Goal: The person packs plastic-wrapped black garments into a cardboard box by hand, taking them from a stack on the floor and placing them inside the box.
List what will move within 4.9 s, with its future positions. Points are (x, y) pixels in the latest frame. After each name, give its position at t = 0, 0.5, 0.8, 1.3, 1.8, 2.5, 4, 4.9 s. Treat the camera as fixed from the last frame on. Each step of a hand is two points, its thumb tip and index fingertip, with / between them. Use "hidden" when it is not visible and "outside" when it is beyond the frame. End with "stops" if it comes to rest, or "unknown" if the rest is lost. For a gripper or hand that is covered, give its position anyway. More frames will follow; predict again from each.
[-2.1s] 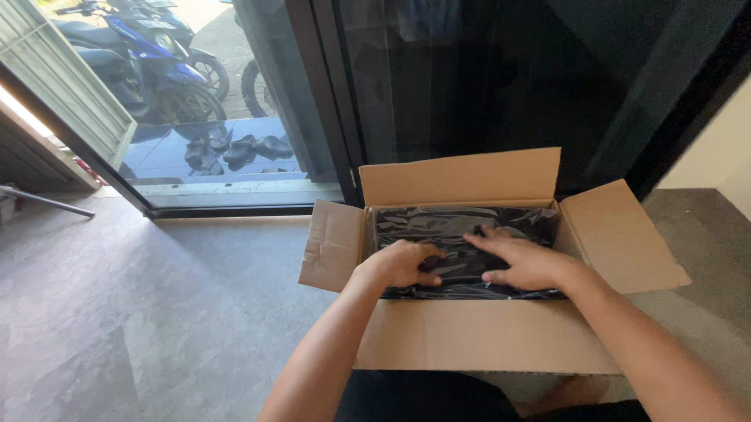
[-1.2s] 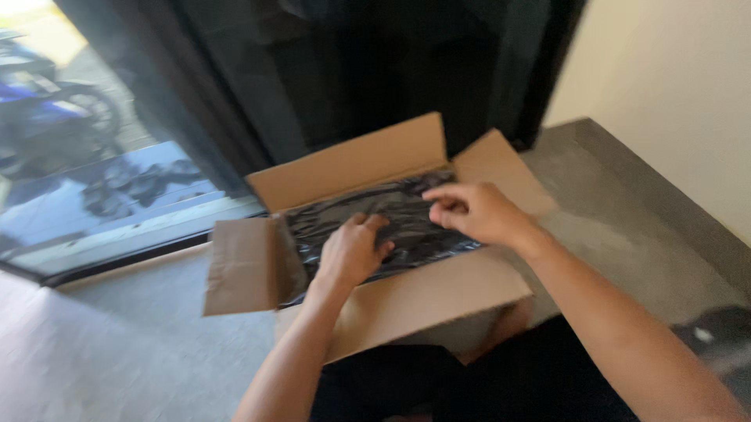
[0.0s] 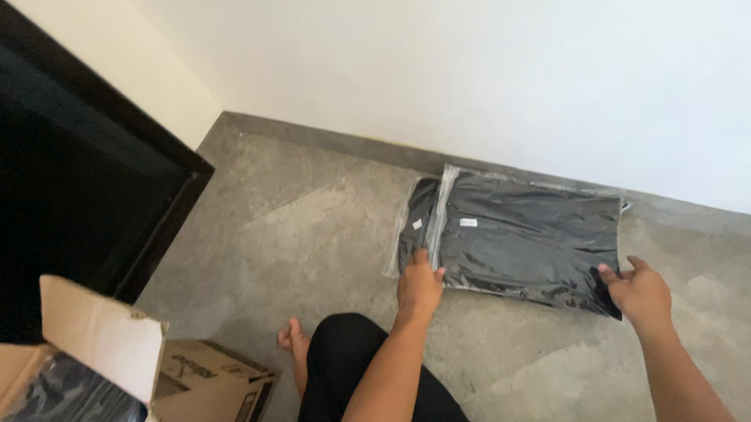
plastic-wrapped black garment: (530, 241) (521, 242) (523, 252) (524, 256) (518, 254) (423, 225) outside outside
left hand: (440, 269)/(425, 257) (426, 264)/(420, 255) (439, 257)/(443, 256) (428, 243)/(437, 237) (431, 250)/(428, 226) (307, 236)/(300, 199) outside outside
right hand: (601, 265)/(631, 258) (603, 269)/(596, 251) (592, 246)/(595, 258) (592, 244)/(583, 246) (589, 246)/(588, 243) (514, 196)/(515, 190) (24, 413)/(11, 331) outside

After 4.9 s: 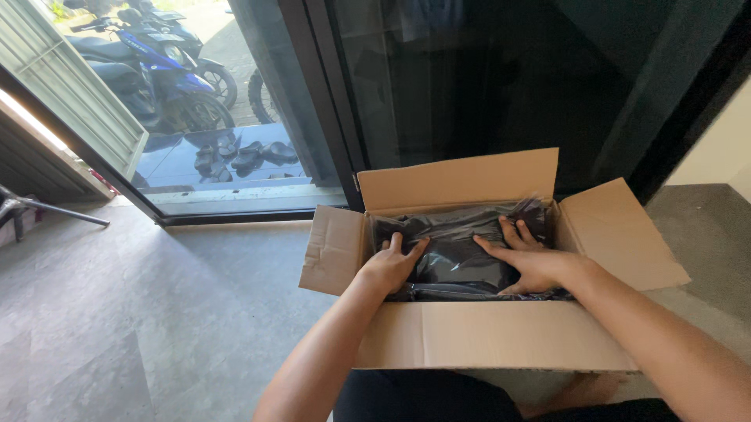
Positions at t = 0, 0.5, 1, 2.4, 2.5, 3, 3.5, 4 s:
left hand: (404, 278)/(423, 244) (420, 270)/(418, 228) (424, 286)/(436, 241) (413, 312)/(412, 297) (412, 298)/(407, 293) (412, 295)/(436, 244) (409, 280)/(440, 250) (404, 275)/(438, 248)
right hand: (499, 296)/(478, 241) (509, 293)/(484, 237) (511, 294)/(484, 242) (512, 304)/(510, 297) (511, 295)/(519, 299) (495, 301)/(464, 244) (497, 307)/(466, 251) (510, 282)/(491, 259)

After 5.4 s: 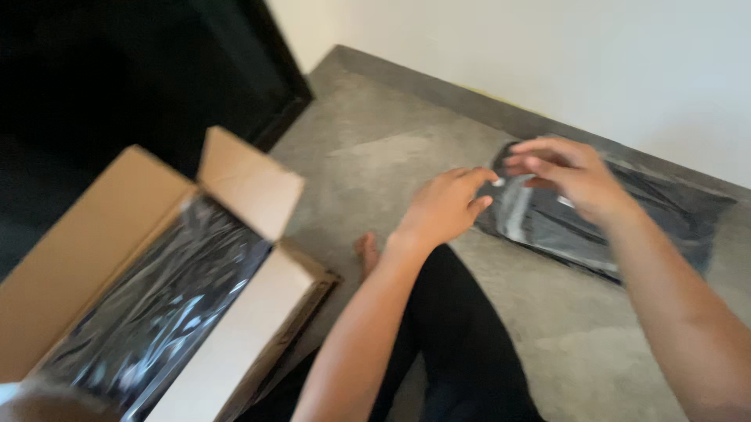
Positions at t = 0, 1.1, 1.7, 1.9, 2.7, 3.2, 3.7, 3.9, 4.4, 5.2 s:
plastic-wrapped black garment: (616, 223) (619, 220) (617, 221) (619, 223) (611, 235) (602, 240) (600, 240) (601, 244) (610, 243) (539, 179)
left hand: (487, 201)/(494, 179) (505, 220)/(510, 219) (519, 211)/(514, 219) (521, 206)/(501, 219) (516, 212)/(513, 217) (507, 216)/(506, 220) (509, 202)/(512, 212) (508, 209)/(507, 206) (504, 218)/(508, 216) (426, 145)/(428, 142)
right hand: (526, 162)/(514, 153) (708, 258)/(709, 253) (688, 250)/(697, 249) (691, 240)/(696, 245) (699, 249)/(710, 256) (676, 259)/(678, 260) (688, 254)/(686, 261) (683, 261)/(685, 258) (698, 250)/(702, 246) (639, 170)/(638, 158)

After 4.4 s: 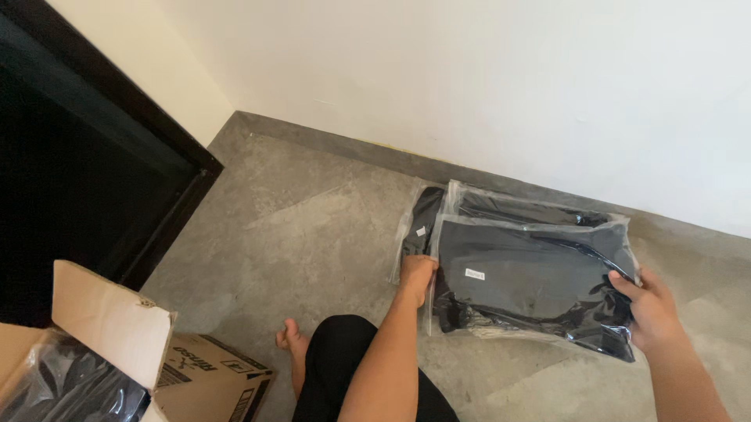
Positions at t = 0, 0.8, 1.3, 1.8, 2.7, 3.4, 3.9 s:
plastic-wrapped black garment: (532, 282) (454, 231) (302, 202) (87, 360) (107, 405) (144, 392) (117, 411)
left hand: (435, 265)/(439, 262) (331, 218)/(333, 214) outside outside outside outside outside
right hand: (610, 274)/(613, 270) (537, 214)/(535, 200) (368, 166)/(364, 130) outside outside outside outside

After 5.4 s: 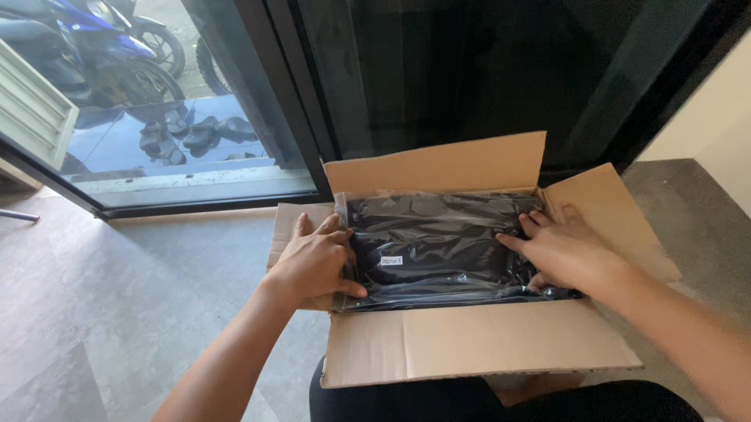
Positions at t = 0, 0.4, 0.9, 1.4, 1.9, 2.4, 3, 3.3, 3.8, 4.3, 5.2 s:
plastic-wrapped black garment: (444, 249) (435, 243) (435, 231) (429, 213) stops
plastic-wrapped black garment: hidden hidden hidden outside outside outside outside outside outside outside (713, 266)
left hand: (369, 299)/(352, 267) (397, 275)/(405, 246) (417, 240)/(411, 234) outside outside outside outside outside outside outside (494, 206)/(526, 158)
right hand: (534, 289)/(502, 238) (493, 280)/(462, 245) (492, 271)/(478, 229) outside outside outside outside outside outside outside outside

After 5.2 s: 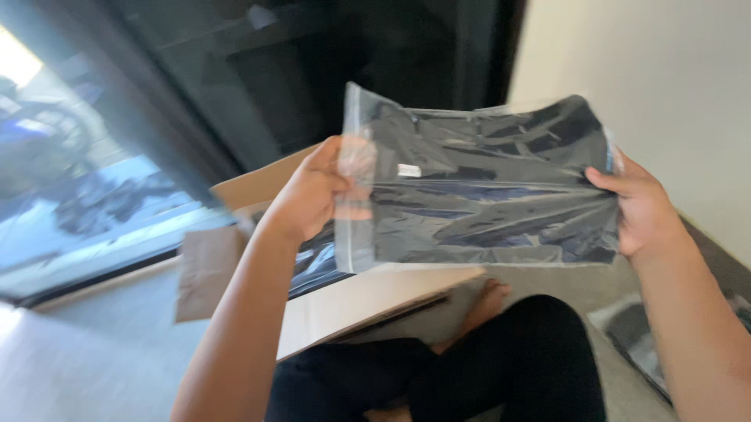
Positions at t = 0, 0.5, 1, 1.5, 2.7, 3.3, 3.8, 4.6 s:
plastic-wrapped black garment: (481, 188) (352, 215) (347, 228) (349, 225) (357, 236) (350, 233) (353, 222) (353, 222)
left hand: (350, 188)/(364, 145) (237, 266)/(240, 224) (283, 249)/(274, 218) (318, 273)/(312, 222) (320, 274)/(319, 232) (316, 250)/(312, 239) (522, 240)/(521, 238) (652, 382)/(640, 347)
right hand: (586, 174)/(574, 144) (408, 179)/(395, 154) (370, 216)/(351, 177) (383, 252)/(362, 207) (390, 252)/(366, 214) (385, 246)/(366, 231) (589, 217)/(585, 203) outside

